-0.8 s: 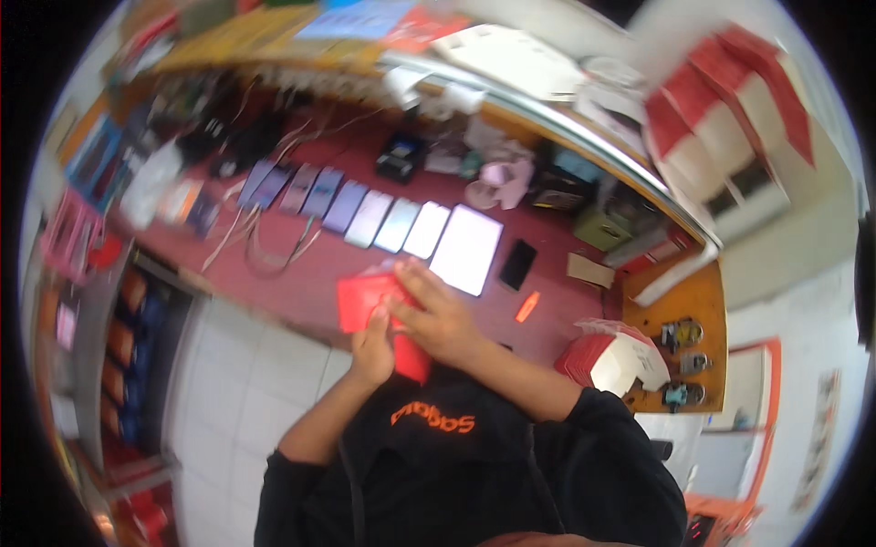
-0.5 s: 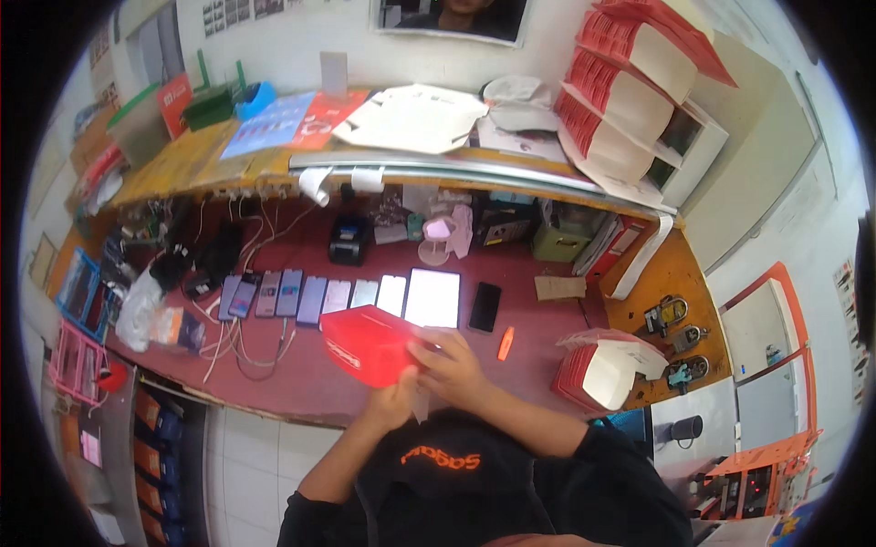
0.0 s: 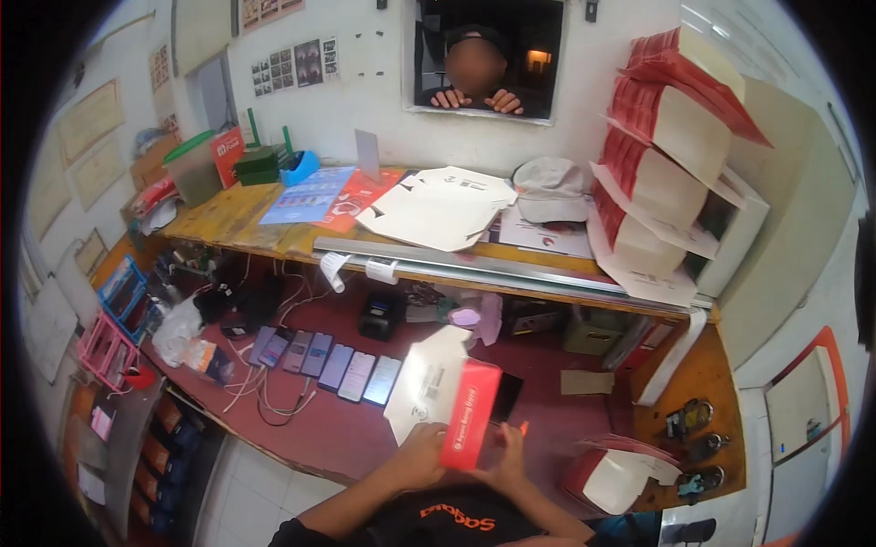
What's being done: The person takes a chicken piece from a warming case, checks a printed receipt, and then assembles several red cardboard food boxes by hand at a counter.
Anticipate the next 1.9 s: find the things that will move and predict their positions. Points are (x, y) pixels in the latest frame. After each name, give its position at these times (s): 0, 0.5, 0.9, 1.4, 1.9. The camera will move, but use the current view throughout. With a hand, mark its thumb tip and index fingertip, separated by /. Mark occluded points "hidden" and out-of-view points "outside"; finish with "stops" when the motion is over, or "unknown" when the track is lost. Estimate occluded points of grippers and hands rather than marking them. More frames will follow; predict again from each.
red and white cardboard food box: (445, 401) (412, 405) (386, 409) (401, 439) (337, 409)
left hand: (448, 459)/(464, 442) (361, 414)/(360, 414) (291, 389)/(289, 378) (183, 362)/(182, 362) (185, 358)/(190, 355)
right hand: (466, 463)/(503, 423) (432, 445)/(446, 419) (392, 438)/(404, 421) (419, 453)/(422, 441) (347, 405)/(347, 394)

